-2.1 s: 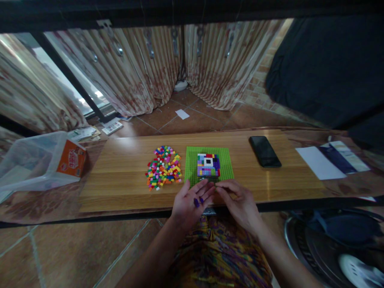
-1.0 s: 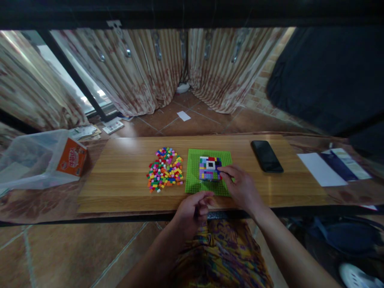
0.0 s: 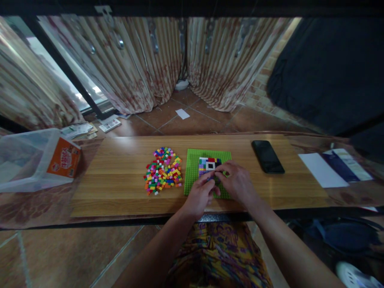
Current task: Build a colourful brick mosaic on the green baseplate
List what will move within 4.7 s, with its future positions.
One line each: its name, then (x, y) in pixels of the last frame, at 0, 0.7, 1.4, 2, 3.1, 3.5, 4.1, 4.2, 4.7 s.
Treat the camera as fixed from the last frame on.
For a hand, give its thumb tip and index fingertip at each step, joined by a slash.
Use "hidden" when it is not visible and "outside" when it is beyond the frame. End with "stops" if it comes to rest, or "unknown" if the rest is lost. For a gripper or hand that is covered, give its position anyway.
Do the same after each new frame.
small purple brick: hidden hidden (200, 198) (211, 197) (216, 174) stops
left hand: (217, 180)/(217, 172) (217, 180)/(216, 172) (188, 172)/(205, 171) (201, 179)/(211, 181) (219, 182)/(217, 173) (218, 183)/(216, 173) (221, 185)/(218, 176) (221, 184)/(218, 177) (220, 180)/(221, 180)
right hand: (217, 171)/(215, 173) (218, 170)/(220, 167) (218, 190)/(213, 189) (213, 197)/(213, 197) (219, 175)/(214, 176) (222, 178)/(220, 176) (220, 177)/(218, 178) (220, 178)/(218, 179) (219, 173)/(219, 178)

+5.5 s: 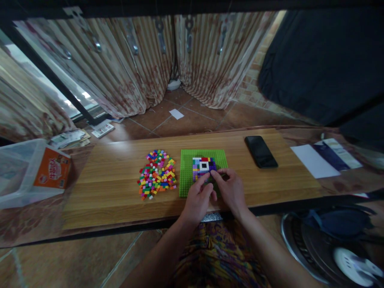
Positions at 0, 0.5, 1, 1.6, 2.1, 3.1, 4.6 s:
small purple brick: hidden hidden hidden (199, 201) (222, 185) (212, 172) hidden
left hand: (213, 184)/(211, 173) (213, 185)/(212, 173) (210, 185)/(209, 178) (192, 179)/(209, 177) (211, 187)/(210, 179) (216, 189)/(210, 172) (144, 200)/(142, 190)
right hand: (213, 171)/(215, 174) (211, 171)/(214, 173) (213, 171)/(215, 170) (205, 205)/(200, 198) (220, 187)/(219, 183) (214, 174)/(216, 171) (173, 185)/(170, 185)

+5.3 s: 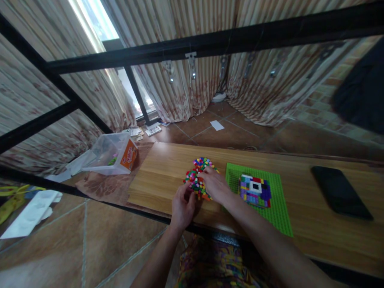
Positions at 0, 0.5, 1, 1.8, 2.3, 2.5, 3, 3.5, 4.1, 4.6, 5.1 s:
small orange brick: hidden (201, 185) (225, 208) (278, 204) (260, 192) (259, 193) (257, 192) (258, 194) stops
left hand: (194, 193)/(193, 183) (201, 190)/(202, 186) (227, 214)/(219, 205) (207, 182)/(211, 180) (244, 200)/(250, 195) (253, 204)/(255, 193) (254, 205)/(257, 192) (255, 209)/(256, 193) (197, 209)/(198, 201) (195, 201)/(196, 198) (216, 214)/(217, 223)
right hand: (204, 179)/(198, 180) (202, 188)/(199, 185) (224, 212)/(223, 211) (279, 207)/(271, 200) (259, 195)/(257, 187) (262, 196)/(264, 186) (261, 190)/(267, 182) (260, 189)/(266, 181) (255, 226)/(249, 220) (218, 198)/(212, 199) (215, 218)/(211, 221)

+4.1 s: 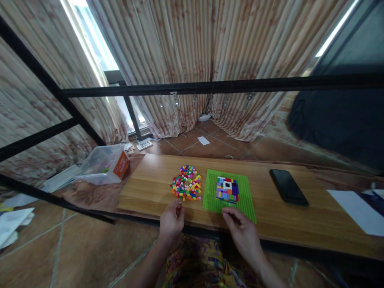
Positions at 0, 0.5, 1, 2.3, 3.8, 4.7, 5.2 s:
small red brick: hidden hidden hidden hidden (180, 176) (195, 202) (192, 201)
left hand: (182, 208)/(183, 202) (180, 203)/(181, 200) (195, 208)/(197, 217) (181, 199)/(181, 195) (181, 179)/(181, 177) (196, 202)/(195, 204) (195, 201)/(193, 203)
right hand: (225, 214)/(222, 212) (200, 198)/(195, 200) (195, 212)/(192, 216) (194, 200)/(191, 196) (195, 197)/(191, 198) (196, 197)/(195, 204) (192, 198)/(193, 206)

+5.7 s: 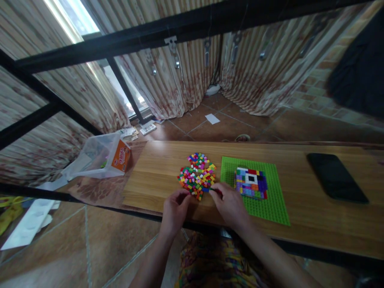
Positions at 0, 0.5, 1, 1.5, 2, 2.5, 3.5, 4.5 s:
green baseplate with brick mosaic: (253, 187) (253, 187) (253, 187) (253, 187) (253, 187) (253, 187) (253, 187) (267, 191)
small blue brick: (205, 190) (205, 190) (205, 191) (217, 196) (275, 194) (264, 192) hidden hidden
left hand: (191, 196)/(191, 195) (189, 194)/(193, 187) (194, 197)/(196, 191) (197, 194)/(198, 187) (241, 205)/(245, 196) (253, 209)/(256, 196) (233, 206)/(233, 189) (308, 253)/(304, 219)
right hand: (212, 191)/(209, 193) (212, 190)/(208, 182) (206, 193)/(203, 194) (218, 198)/(215, 198) (282, 200)/(277, 195) (267, 196)/(265, 192) (267, 214)/(265, 206) (286, 183)/(266, 174)

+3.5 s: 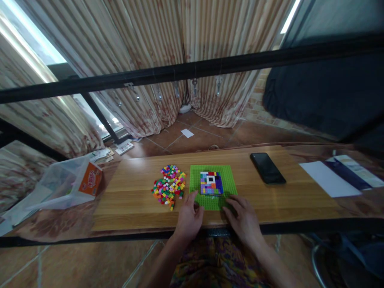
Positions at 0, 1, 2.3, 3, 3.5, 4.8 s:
green baseplate with brick mosaic: (212, 186) (226, 189) (216, 186) stops
small dark violet brick: hidden hidden (160, 172) (188, 202) (220, 193) (227, 180)
left hand: (200, 207)/(199, 192) (255, 232)/(251, 205) (161, 175)/(164, 172) (193, 206)/(187, 204) (209, 203)/(204, 203) (181, 182)/(183, 182)
right hand: (226, 207)/(225, 201) (239, 180)/(225, 175) (201, 161)/(196, 162) (189, 201)/(188, 203) (222, 192)/(219, 190) (228, 176)/(229, 176)

